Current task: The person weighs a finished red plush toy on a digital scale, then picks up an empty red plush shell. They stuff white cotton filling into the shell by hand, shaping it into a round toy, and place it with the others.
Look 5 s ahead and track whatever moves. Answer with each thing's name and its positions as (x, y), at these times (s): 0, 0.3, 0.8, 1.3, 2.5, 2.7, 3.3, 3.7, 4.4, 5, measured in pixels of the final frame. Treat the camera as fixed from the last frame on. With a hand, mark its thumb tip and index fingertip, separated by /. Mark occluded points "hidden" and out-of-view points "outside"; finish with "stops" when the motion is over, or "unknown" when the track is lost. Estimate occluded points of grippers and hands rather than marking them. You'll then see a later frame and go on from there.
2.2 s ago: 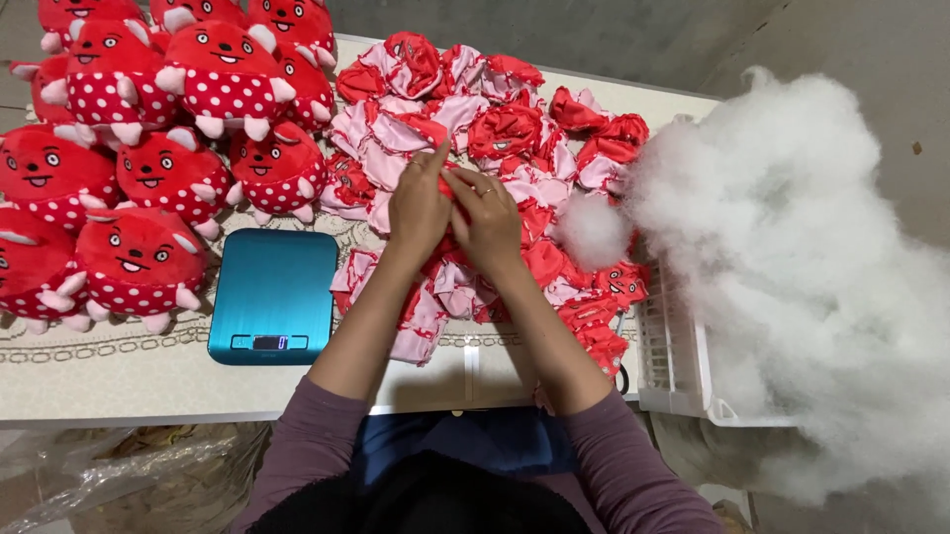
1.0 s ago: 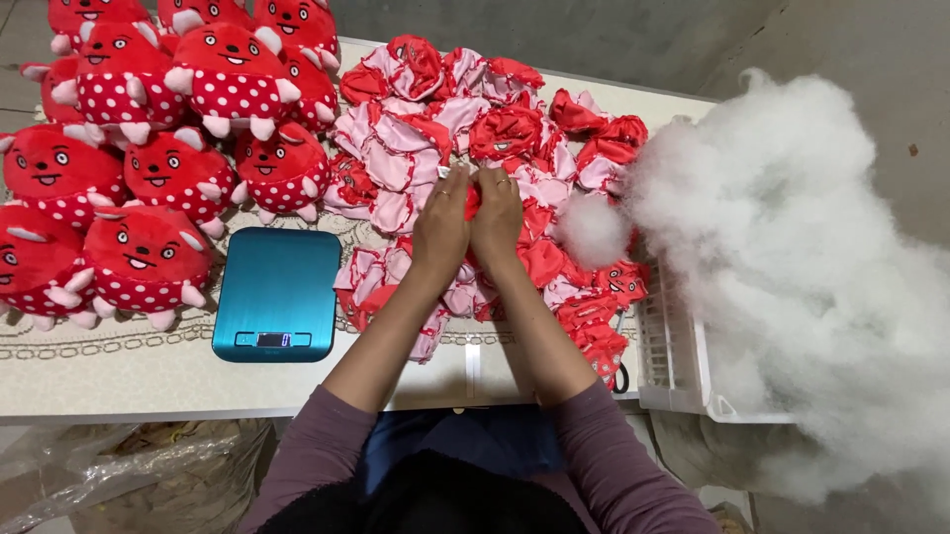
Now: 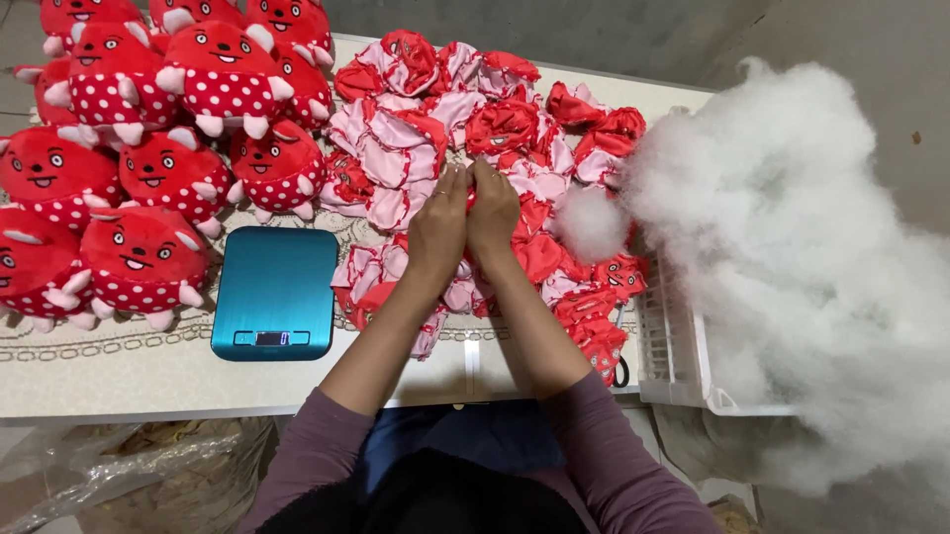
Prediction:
red plush shell: (469, 200) (462, 201) (475, 221) (476, 225) (476, 225) (476, 225) (476, 225) (451, 220) (441, 239) (449, 227)
white cotton ball: (591, 224) (591, 224) (591, 224) (573, 216) (580, 214) (579, 208) (587, 224) stops
white cotton tuft: hidden hidden hidden hidden (521, 195) (506, 182) (487, 184) (489, 201) (450, 206) (467, 191)
left hand: (451, 198)/(462, 171) (445, 182)/(456, 158) (453, 238)/(451, 191) (548, 246)/(581, 196) (506, 189)/(506, 196) (488, 183)/(495, 164) (477, 208)/(481, 134) (440, 213)/(446, 196) (418, 197)/(431, 164) (443, 191)/(449, 184)
right hand: (460, 181)/(470, 182) (465, 200)/(452, 171) (489, 236)/(498, 196) (562, 232)/(573, 204) (573, 237)/(586, 218) (569, 231)/(576, 198) (474, 194)/(483, 155) (501, 195)/(486, 193) (446, 223)/(458, 191) (490, 198)/(490, 176)

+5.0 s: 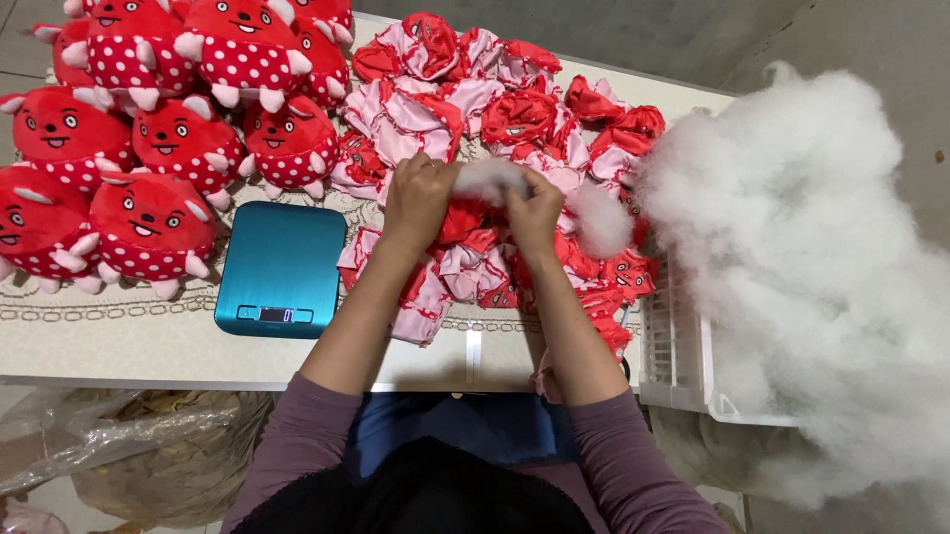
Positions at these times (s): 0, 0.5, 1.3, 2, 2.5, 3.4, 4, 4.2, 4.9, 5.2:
red plush shell: (462, 220) (462, 220) (463, 206) (453, 217) (457, 204) (463, 203) (458, 198) (470, 204) (475, 196) (464, 199)
white cotton tuft: (478, 179) (445, 156) (502, 176) (467, 190) (491, 181) (477, 207) (474, 183) (495, 186) (500, 178) (480, 179)
left hand: (453, 178)/(460, 171) (433, 167)/(438, 144) (456, 196)/(460, 164) (448, 183)/(457, 156) (451, 187)/(456, 170) (478, 168)/(482, 166) (457, 163)/(461, 162) (469, 177)/(473, 176) (478, 186)/(475, 169) (464, 176)/(459, 169)
right hand: (501, 188)/(503, 165) (503, 221)/(510, 190) (505, 181)/(508, 171) (464, 206)/(477, 182) (485, 191)/(490, 173) (473, 185)/(464, 201) (467, 191)/(467, 197) (488, 184)/(497, 187) (493, 180)/(499, 161) (471, 189)/(480, 162)

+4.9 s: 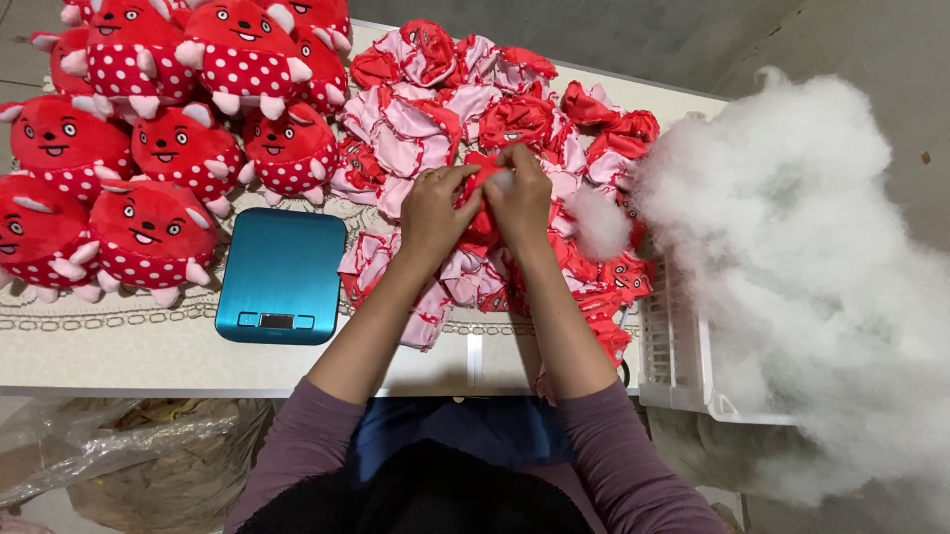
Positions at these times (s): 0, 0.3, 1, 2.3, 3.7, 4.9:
red plush shell: (475, 200) (464, 203) (472, 197) (486, 197) (489, 184) (469, 193)
white cotton tuft: (499, 182) (479, 184) (485, 186) (482, 186) hidden hidden
left hand: (478, 190)/(475, 174) (464, 181)/(459, 174) (472, 171)/(477, 161) (485, 180)/(486, 176) (486, 194)/(484, 154) (457, 199)/(462, 152)
right hand: (492, 185)/(498, 166) (470, 193)/(479, 167) (477, 190)/(476, 175) (482, 177)/(484, 160) (490, 177)/(491, 156) (469, 183)/(463, 151)

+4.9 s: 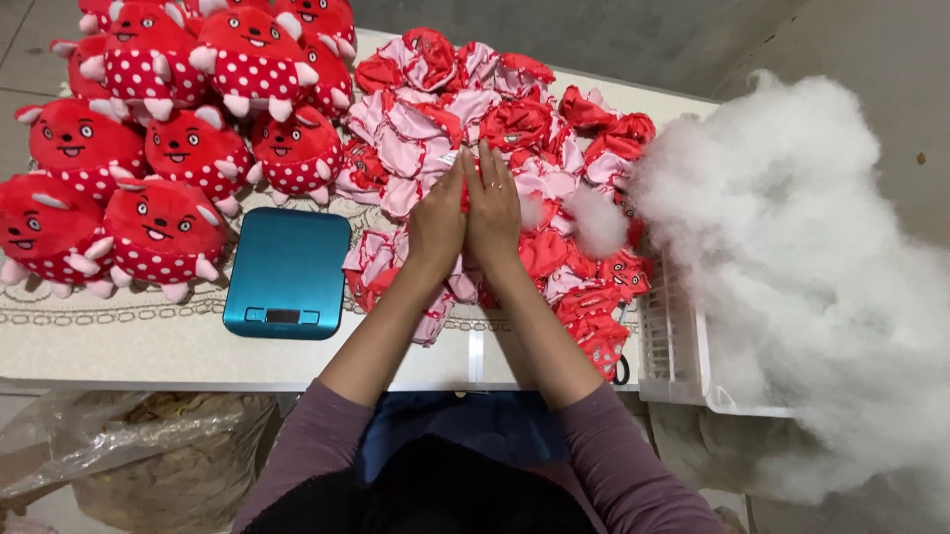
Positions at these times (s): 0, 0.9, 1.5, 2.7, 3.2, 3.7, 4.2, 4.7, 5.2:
red plush shell: (469, 193) (470, 200) (471, 202) (478, 226) (456, 217) (452, 220) (460, 218) stops
white cotton tuft: (530, 212) (530, 212) (530, 212) (494, 191) (496, 188) (463, 192) (485, 184) (477, 197) (480, 177)
left hand: (458, 199)/(463, 153) (471, 191)/(487, 179) (465, 194)/(483, 168) (474, 204)/(480, 191) (437, 207)/(448, 192) (452, 185)/(451, 182) (461, 200)/(449, 170) (463, 187)/(473, 179) (464, 175)/(466, 175)
right hand: (469, 183)/(463, 152) (473, 192)/(478, 193) (456, 208)/(466, 172) (495, 212)/(483, 163) (512, 205)/(497, 183) (466, 208)/(469, 191) (475, 200)/(479, 176) (476, 199)/(471, 186) (497, 181)/(491, 170)

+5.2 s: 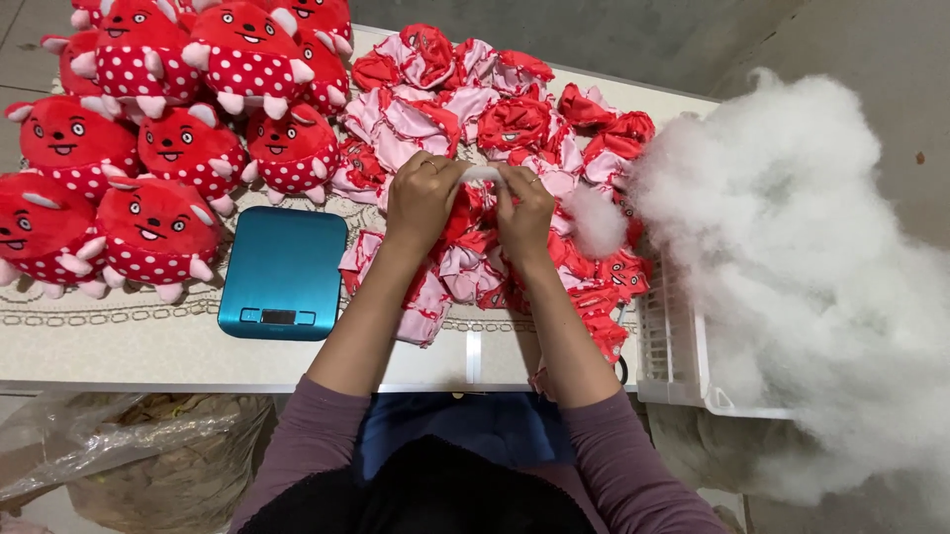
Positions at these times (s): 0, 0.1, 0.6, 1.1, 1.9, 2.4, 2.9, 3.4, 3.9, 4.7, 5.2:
red plush shell: (465, 215) (465, 215) (465, 215) (468, 204) (450, 201) (453, 206) (456, 203) (450, 214) (457, 214) (447, 207) (457, 206)
white cotton tuft: (478, 174) (477, 170) (438, 152) (501, 173) (486, 176) (482, 190) (490, 187) (482, 189) (497, 181) (461, 193) (467, 192)
left hand: (462, 172)/(464, 172) (457, 171)/(460, 170) (440, 157)/(436, 124) (477, 212)/(472, 141) (433, 169)/(439, 158) (446, 184)/(456, 165) (452, 186)/(454, 162) (454, 190)/(447, 175) (450, 187)/(457, 176) (444, 176)/(445, 168) (456, 178)/(456, 168)
right hand: (496, 177)/(489, 166) (504, 174)/(496, 162) (505, 212)/(505, 186) (510, 174)/(512, 146) (482, 193)/(487, 157) (468, 187)/(475, 176) (468, 172)/(467, 177) (460, 176)/(459, 186) (489, 180)/(481, 160) (457, 204)/(456, 190) (463, 201)/(472, 189)

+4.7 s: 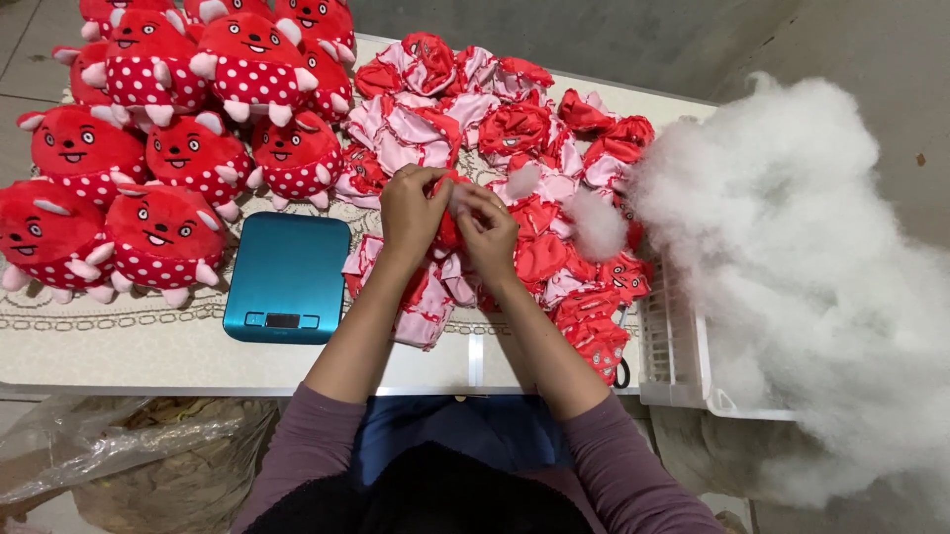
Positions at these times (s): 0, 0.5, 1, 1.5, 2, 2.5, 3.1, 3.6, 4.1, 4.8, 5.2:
red plush shell: (448, 212) (459, 211) (474, 198) (472, 211) (453, 205) (457, 203) (444, 221) (455, 219) (443, 211) (459, 201) (463, 187)
small white cotton tuft: (522, 182) (522, 182) (522, 182) (522, 182) (522, 182) (522, 182) (512, 176) (504, 170) (456, 205) (472, 191) (468, 183)
left hand: (446, 182)/(447, 175) (457, 183)/(457, 174) (472, 184)/(475, 175) (463, 190)/(463, 185) (449, 196)/(448, 187) (444, 208)/(451, 186) (433, 207)/(437, 174) (442, 203)/(455, 178) (436, 176)/(439, 165) (456, 193)/(458, 169) (451, 193)/(451, 174)
right hand: (458, 210)/(457, 195) (464, 207)/(473, 195) (471, 180)/(485, 161) (471, 194)/(468, 175) (448, 197)/(444, 174) (461, 202)/(460, 191) (455, 187)/(466, 170) (495, 179)/(502, 150) (449, 214)/(444, 201) (468, 196)/(469, 180) (461, 189)/(468, 176)

